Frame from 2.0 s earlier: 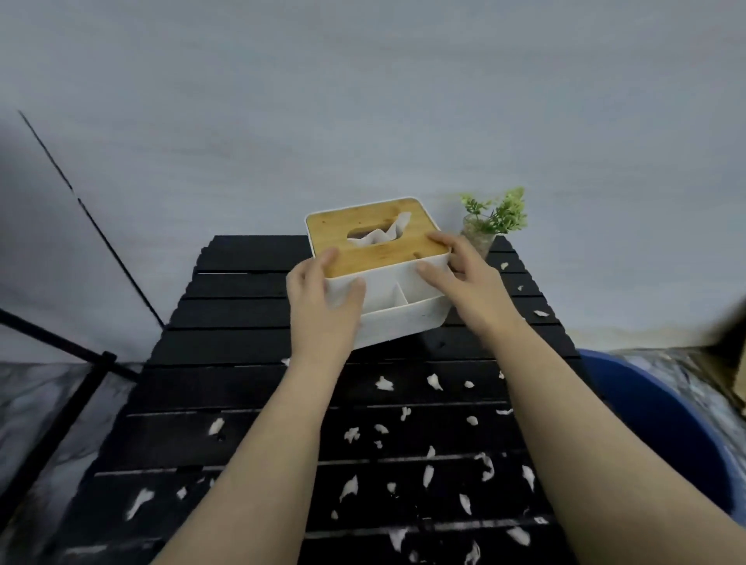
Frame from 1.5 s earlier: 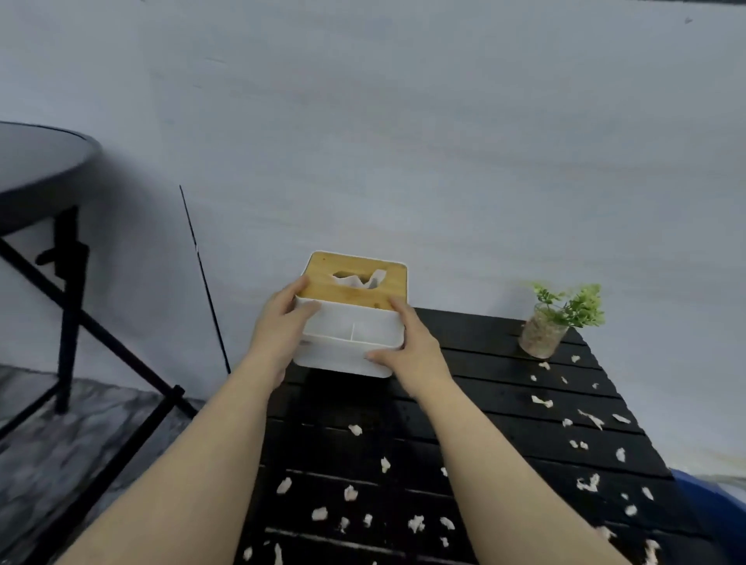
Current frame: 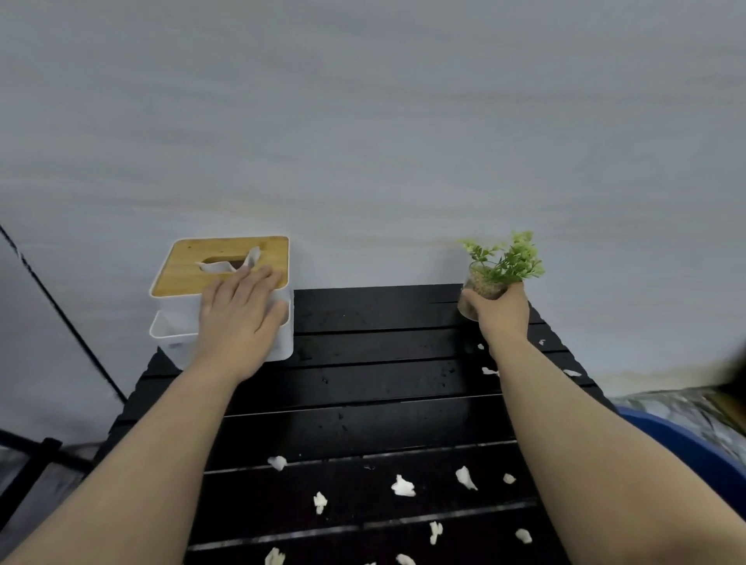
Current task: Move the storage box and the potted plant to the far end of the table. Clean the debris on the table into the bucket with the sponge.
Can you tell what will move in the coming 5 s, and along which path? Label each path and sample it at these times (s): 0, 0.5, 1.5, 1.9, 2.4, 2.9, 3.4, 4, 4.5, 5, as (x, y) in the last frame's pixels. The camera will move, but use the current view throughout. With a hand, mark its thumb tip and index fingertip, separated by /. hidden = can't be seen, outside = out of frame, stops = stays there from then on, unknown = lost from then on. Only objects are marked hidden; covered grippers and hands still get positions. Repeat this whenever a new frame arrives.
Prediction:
small green potted plant: (493, 276) (340, 275) (331, 284) stops
white debris scraps: (402, 489) (402, 489) (402, 489) (402, 489) (402, 489) (402, 489) (438, 508) (446, 511) (468, 497) (491, 494)
left hand: (280, 299)/(277, 272) (278, 299)/(277, 270) outside outside outside outside outside outside outside outside
right hand: (462, 288)/(494, 281) (315, 300)/(341, 276) outside outside outside outside outside outside outside outside

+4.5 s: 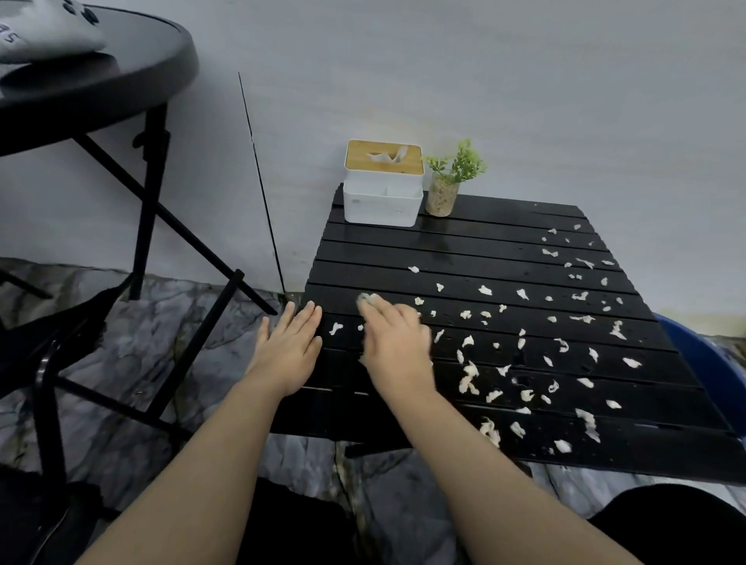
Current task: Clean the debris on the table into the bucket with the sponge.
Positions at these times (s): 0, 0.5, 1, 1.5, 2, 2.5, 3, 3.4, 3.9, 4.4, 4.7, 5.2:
gray-green sponge cloth: (378, 320) (419, 318) (436, 334) (447, 333) (410, 297) (395, 303) (424, 252) (504, 282) (485, 280) (485, 411) (567, 374) (532, 390)
white debris scraps: (513, 338) (526, 342) (531, 343) (544, 338) (546, 346) (544, 348) (555, 335) (539, 376) (539, 361) (537, 347) (552, 324) (555, 337)
left hand: (316, 332)/(316, 302) (316, 332)/(317, 304) (312, 332)/(315, 301) (338, 306)/(335, 276) (342, 304)/(339, 276) (343, 305)/(340, 277) (379, 289)/(375, 265) (378, 292)/(374, 268) (379, 292)/(375, 268) (407, 369)/(400, 338) (411, 375)/(403, 341) (411, 375)/(403, 340)
right hand: (369, 327)/(364, 299) (412, 321)/(411, 293) (434, 341)/(425, 321) (440, 339)/(433, 319) (405, 305)/(398, 283) (389, 316)/(383, 288) (409, 271)/(409, 237) (499, 294)/(493, 269) (478, 293)/(466, 268) (454, 440)/(434, 402) (546, 382)/(535, 343) (507, 400)/(486, 373)

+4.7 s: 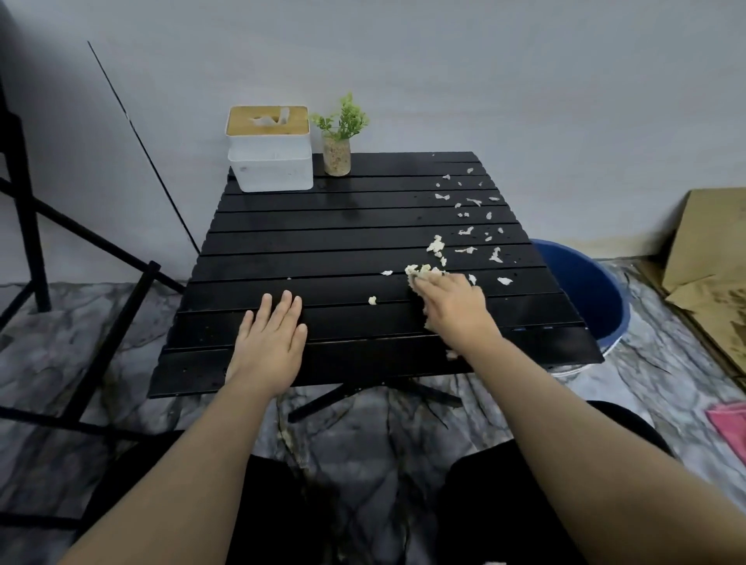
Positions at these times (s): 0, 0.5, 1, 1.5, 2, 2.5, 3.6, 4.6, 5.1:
gray-green sponge cloth: (434, 296) (396, 313) (366, 304) (375, 289) (440, 293) (503, 278) (508, 265) (457, 252) (478, 154)
white debris scraps: (449, 262) (451, 272) (455, 267) (463, 258) (467, 249) (465, 250) (462, 252) (492, 247) (476, 246)
left hand: (299, 323)/(293, 294) (300, 323)/(294, 293) (324, 266)/(318, 244) (325, 271)/(319, 247) (371, 268)/(365, 244) (412, 277)/(404, 252) (406, 251)/(406, 239) (393, 225)/(387, 206) (394, 225)/(387, 206)
right hand: (428, 309)/(416, 277) (390, 330)/(370, 309) (360, 327)/(343, 306) (357, 316)/(341, 295) (441, 308)/(415, 282) (504, 283)/(486, 261) (512, 261)/(497, 246) (453, 246)/(440, 232) (477, 147)/(478, 136)

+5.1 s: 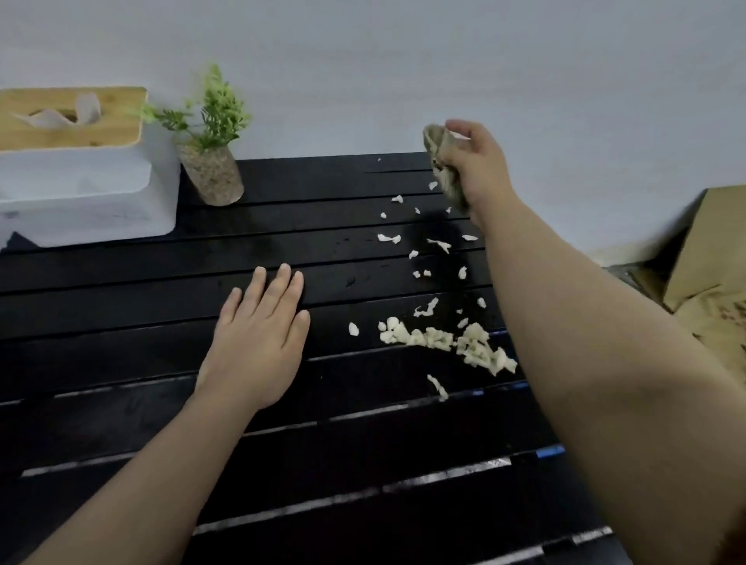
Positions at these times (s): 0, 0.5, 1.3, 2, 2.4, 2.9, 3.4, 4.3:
gray-green sponge cloth: (444, 167) (396, 216) (450, 289) (437, 313) (360, 289) (392, 291) (475, 279) (606, 312)
white debris scraps: (443, 338) (446, 338) (456, 340) (454, 343) (440, 338) (459, 343) (477, 347) (493, 357)
left hand: (301, 310)/(294, 266) (301, 306)/(296, 264) (302, 311)/(295, 263) (302, 307)/(296, 264) (294, 306)/(288, 264) (295, 306)/(287, 265) (387, 320)/(382, 278) (385, 326)/(379, 282)
right hand: (441, 156)/(443, 137) (402, 226)/(380, 213) (457, 293)/(433, 287) (443, 314)/(416, 301) (376, 296)/(351, 297) (400, 287)/(373, 295) (478, 275)/(456, 268) (605, 304)/(586, 284)

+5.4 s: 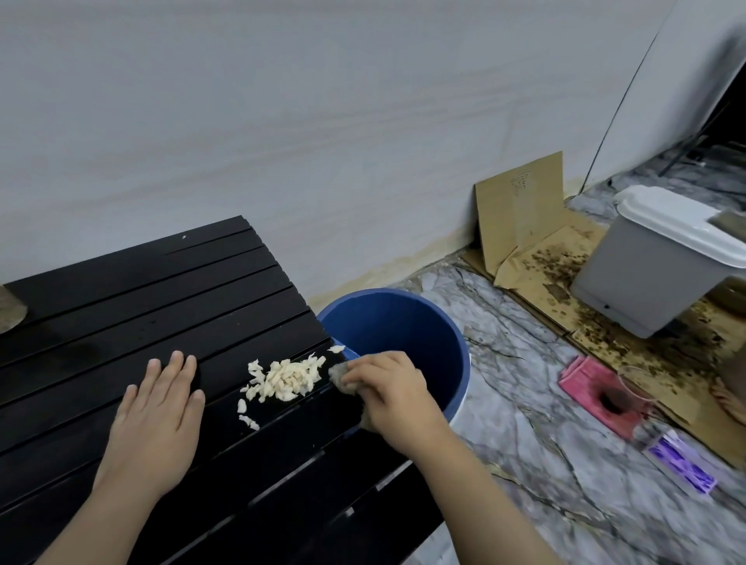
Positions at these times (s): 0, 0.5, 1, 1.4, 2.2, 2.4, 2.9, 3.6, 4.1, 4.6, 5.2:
gray-green sponge cloth: (354, 386) (331, 382) (315, 391) (315, 389) (243, 430) (302, 385) (262, 410) (270, 326) (314, 317) (302, 334) (296, 341)
white debris scraps: (286, 380) (282, 379) (277, 373) (278, 367) (271, 369) (281, 356) (280, 351) (264, 365) (265, 366) hidden hidden
left hand: (195, 388)/(187, 353) (194, 387)/(186, 353) (188, 377)/(181, 341) (186, 377)/(178, 342) (165, 385)/(154, 350) stops
right hand: (357, 381)/(342, 383) (339, 384)/(317, 386) (313, 403)/(294, 400) (325, 401)/(302, 398) (228, 473)/(200, 456) (310, 407)/(289, 390) (272, 432)/(239, 423) (264, 319)/(244, 325) (307, 308)/(292, 310) (310, 360)/(285, 336) (293, 358)/(282, 340)

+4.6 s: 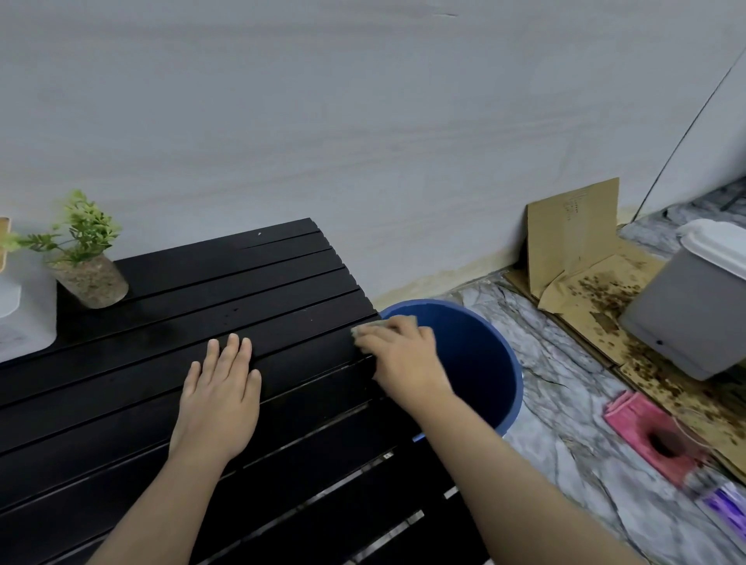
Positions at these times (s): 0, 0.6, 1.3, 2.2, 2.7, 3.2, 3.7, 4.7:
gray-green sponge cloth: (373, 335) (367, 342) (436, 332) (433, 457) outside outside (136, 414) (321, 272)
left hand: (251, 366)/(240, 332) (251, 366)/(241, 333) (251, 365)/(240, 332) (290, 563)/(274, 492) outside outside outside (172, 364)/(168, 330)
right hand: (379, 362)/(357, 335) (365, 358)/(354, 339) (438, 332)/(422, 317) (434, 465)/(429, 431) outside outside (123, 441)/(132, 401) (318, 283)/(319, 262)

